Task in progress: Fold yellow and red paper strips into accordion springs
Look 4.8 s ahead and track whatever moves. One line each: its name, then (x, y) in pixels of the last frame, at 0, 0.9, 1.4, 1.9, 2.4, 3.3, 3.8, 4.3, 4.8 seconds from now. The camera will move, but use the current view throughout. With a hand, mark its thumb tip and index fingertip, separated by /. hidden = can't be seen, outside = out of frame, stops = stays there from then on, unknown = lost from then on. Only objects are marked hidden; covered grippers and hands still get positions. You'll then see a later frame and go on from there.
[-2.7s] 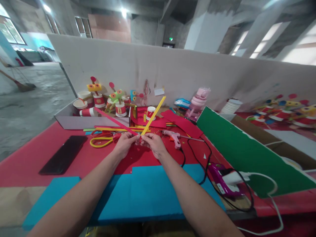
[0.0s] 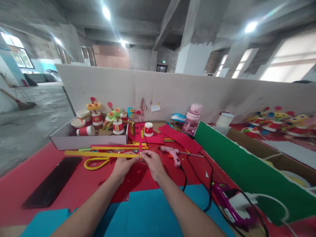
yellow paper strip: (103, 155) (119, 145) (121, 143) (127, 136) (125, 137) (124, 141) (124, 142) (131, 136) (126, 139)
red paper strip: (140, 140) (148, 135) (154, 138) (153, 149) (151, 149) (165, 136) (165, 138) (171, 141) (165, 139)
left hand: (140, 156)/(138, 157) (142, 157)/(140, 159) (141, 157)/(139, 161) (140, 155)/(138, 160) (140, 153)/(139, 158) (77, 169)/(67, 162) (43, 199)/(49, 192) (120, 156)/(119, 161) (139, 154)/(140, 159)

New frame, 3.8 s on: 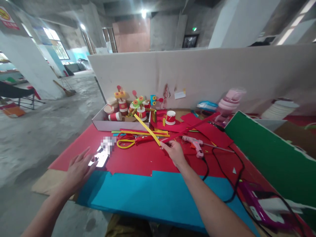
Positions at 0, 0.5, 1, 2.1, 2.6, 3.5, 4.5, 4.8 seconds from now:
yellow paper strip: (148, 130) (154, 125) (150, 127) (150, 126) (144, 124) (148, 120) (149, 124) (146, 123)
red paper strip: (190, 128) (197, 132) (190, 130) (186, 134) (187, 133) (194, 134) (193, 138) (192, 141)
left hand: (96, 163)/(98, 160) (145, 141)/(145, 146) (162, 141)/(162, 145) (161, 142)/(161, 145) (161, 141)/(159, 146) (160, 140)/(158, 143) stops
right hand: (160, 142)/(160, 144) (166, 137)/(167, 140) (162, 141)/(162, 143) (162, 141)/(162, 142) (161, 141)/(161, 143) stops

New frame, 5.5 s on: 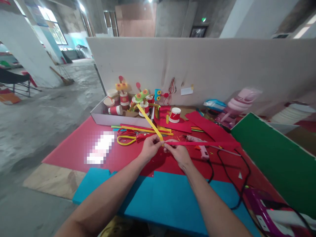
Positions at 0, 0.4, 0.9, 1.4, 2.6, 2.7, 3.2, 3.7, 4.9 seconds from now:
yellow paper strip: (150, 122) (161, 119) (161, 119) (161, 120) (164, 120) (165, 120) (166, 121) (178, 128) (177, 124)
red paper strip: (201, 144) (204, 146) (204, 147) (197, 143) (143, 142) (143, 140) (142, 139) (144, 138) (142, 127)
left hand: (164, 142)/(160, 144) (166, 142)/(163, 144) (167, 141)/(165, 143) (165, 140)/(164, 142) (169, 144)/(167, 140) (170, 145)/(168, 140) (167, 142)/(165, 143) (169, 146)/(165, 147) (166, 141)/(164, 145)
right hand: (164, 143)/(164, 143) (166, 141)/(167, 141) (167, 141)/(167, 142) (168, 141)/(167, 141) (169, 139)/(168, 139) (170, 139)/(168, 139) (167, 140)/(166, 142) (171, 138)/(170, 135) (165, 142)/(165, 144)

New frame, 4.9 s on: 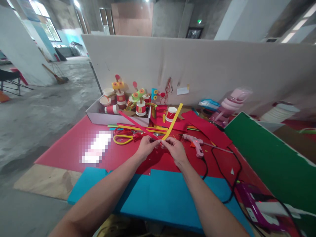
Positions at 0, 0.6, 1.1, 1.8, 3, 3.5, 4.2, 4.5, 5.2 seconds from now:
yellow paper strip: (173, 122) (187, 120) (198, 129) (194, 129) (201, 135) (198, 132) (198, 146) (164, 177) (137, 145)
red paper strip: (139, 126) (135, 124) (134, 124) (145, 121) (149, 116) (151, 114) (155, 118) (156, 121) (164, 121)
right hand: (162, 140)/(162, 142) (162, 140)/(162, 142) (161, 141)/(161, 142) (161, 142)/(161, 143) (162, 140)/(162, 140) (164, 140)/(164, 139) (164, 140)/(164, 140) (163, 140)/(162, 140) (167, 136)/(167, 138)

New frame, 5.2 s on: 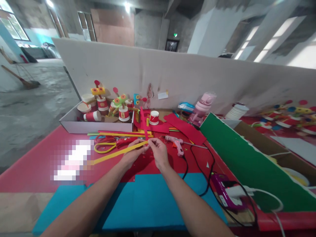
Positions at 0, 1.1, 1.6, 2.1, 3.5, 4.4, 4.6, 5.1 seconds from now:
yellow paper strip: (118, 153) (124, 124) (134, 126) (128, 121) (121, 130) (116, 137) (119, 132) (128, 124)
red paper strip: (145, 125) (159, 133) (155, 141) (160, 140) (161, 126) (149, 131) (150, 131) (160, 132)
left hand: (149, 147)/(147, 143) (141, 141)/(141, 142) (143, 143)/(141, 145) (142, 143)/(142, 144) (143, 144)/(142, 146) stops
right hand: (149, 140)/(149, 141) (147, 141)/(149, 142) (145, 142)/(146, 144) (144, 144)/(145, 147) (144, 143)/(146, 145) stops

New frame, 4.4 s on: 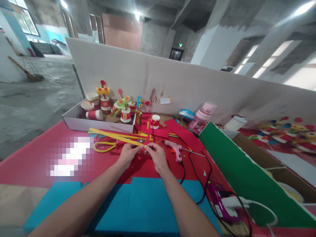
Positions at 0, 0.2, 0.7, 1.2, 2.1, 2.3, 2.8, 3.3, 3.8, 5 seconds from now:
yellow paper strip: (117, 137) (121, 133) (130, 125) (138, 126) (139, 128) (139, 128) (150, 116) (150, 120) (152, 121) (165, 126)
red paper strip: (150, 134) (151, 134) (161, 136) (162, 143) (167, 159) (114, 161) (123, 145) (120, 146) (118, 140) (120, 129)

